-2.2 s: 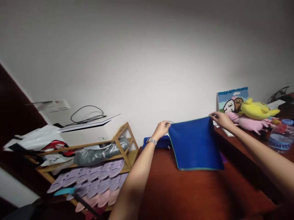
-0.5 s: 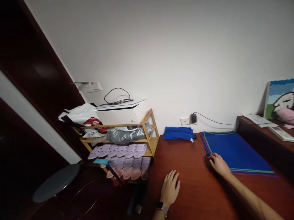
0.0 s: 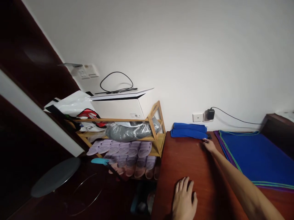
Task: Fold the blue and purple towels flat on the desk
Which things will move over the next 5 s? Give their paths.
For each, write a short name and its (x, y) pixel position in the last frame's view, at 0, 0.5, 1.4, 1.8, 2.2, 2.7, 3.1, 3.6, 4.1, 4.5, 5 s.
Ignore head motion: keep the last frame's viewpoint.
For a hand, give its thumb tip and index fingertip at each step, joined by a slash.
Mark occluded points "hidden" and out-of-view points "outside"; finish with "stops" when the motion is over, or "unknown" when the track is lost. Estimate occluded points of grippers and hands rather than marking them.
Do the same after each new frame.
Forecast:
long blue towel with white tag: (189, 134) (188, 133) outside outside outside outside hidden outside (275, 187) (246, 217) outside
left hand: (194, 193)/(194, 181) (193, 193)/(194, 181) outside outside outside outside outside (160, 204)/(158, 199) (146, 172)/(150, 164) outside outside
right hand: (204, 143)/(202, 140) (202, 132)/(201, 132) outside outside outside outside unknown

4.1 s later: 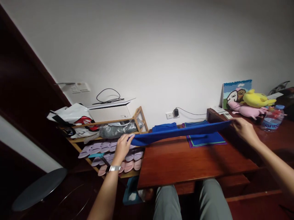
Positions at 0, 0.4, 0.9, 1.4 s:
long blue towel with white tag: (181, 133) (186, 159) (188, 164) (185, 165)
left hand: (133, 138)/(134, 137) (147, 180)/(151, 178) (145, 186)/(148, 184) (152, 157)/(152, 153)
right hand: (232, 123)/(228, 121) (231, 167)/(230, 167) (234, 173)/(233, 173) (200, 151)/(198, 146)

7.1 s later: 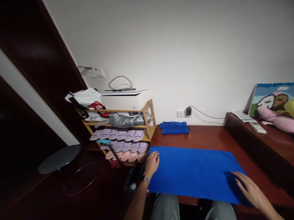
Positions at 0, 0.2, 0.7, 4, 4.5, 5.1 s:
left hand: (157, 156)/(160, 153) (158, 151)/(158, 146) (159, 149)/(159, 143) stops
right hand: (236, 180)/(233, 174) (210, 155)/(209, 150) (212, 151)/(214, 146) (224, 151)/(228, 149) (171, 151)/(172, 145) (223, 151)/(226, 148)

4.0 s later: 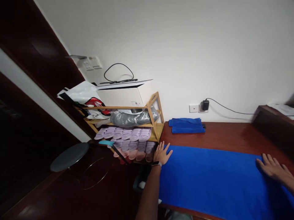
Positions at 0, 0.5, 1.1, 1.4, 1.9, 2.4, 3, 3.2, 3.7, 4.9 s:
left hand: (172, 151)/(169, 143) (172, 150)/(169, 143) (172, 150)/(169, 142) (172, 150)/(169, 142) (172, 149)/(169, 142) (171, 148)/(169, 141) (178, 179)/(176, 165) (178, 178)/(176, 164) (166, 179)/(164, 168) (172, 155)/(170, 146)
right hand: (258, 158)/(263, 154) (185, 156)/(185, 148) (256, 158)/(259, 153) (248, 153)/(253, 149) (201, 154)/(202, 146) (257, 155)/(262, 151) (187, 172)/(189, 161) (227, 179)/(228, 167) (284, 195)/(285, 182) (200, 157)/(201, 148)

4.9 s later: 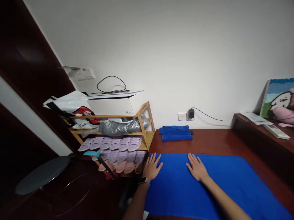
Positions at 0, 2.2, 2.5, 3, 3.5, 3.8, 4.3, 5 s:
long blue towel with white tag: (207, 184) (192, 183) (176, 189) (168, 186) (166, 192) (158, 203) outside (218, 198)
left hand: (161, 163)/(160, 155) (243, 205)/(246, 202) (159, 199)/(158, 193) (136, 214)/(138, 205) (134, 217)/(139, 213) (123, 198)/(127, 194) (139, 154)/(137, 151) (150, 145)/(147, 138)
right hand: (188, 163)/(188, 155) (223, 143)/(221, 143) (170, 141)/(169, 141) (154, 155)/(152, 155) (153, 153)/(153, 153) (179, 145)/(179, 142) (231, 148)/(224, 145) (278, 151)/(264, 146)

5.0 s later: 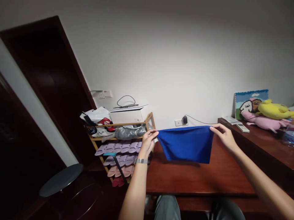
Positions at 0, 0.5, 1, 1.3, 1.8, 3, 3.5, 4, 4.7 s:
long blue towel with white tag: (186, 144) (187, 146) (190, 143) (193, 156) (189, 171) (188, 174) stops
left hand: (158, 132)/(156, 130) (163, 126)/(160, 124) (163, 128)/(160, 126) (163, 129)/(161, 128) (172, 147)/(174, 146) (176, 166)/(174, 159) (175, 160)/(173, 154) (188, 155)/(186, 151) (172, 155)/(171, 150)
right hand: (211, 127)/(211, 128) (212, 126)/(212, 125) (217, 125)/(218, 124) (218, 127)/(219, 127) (196, 147)/(196, 146) (195, 158)/(195, 153) stops

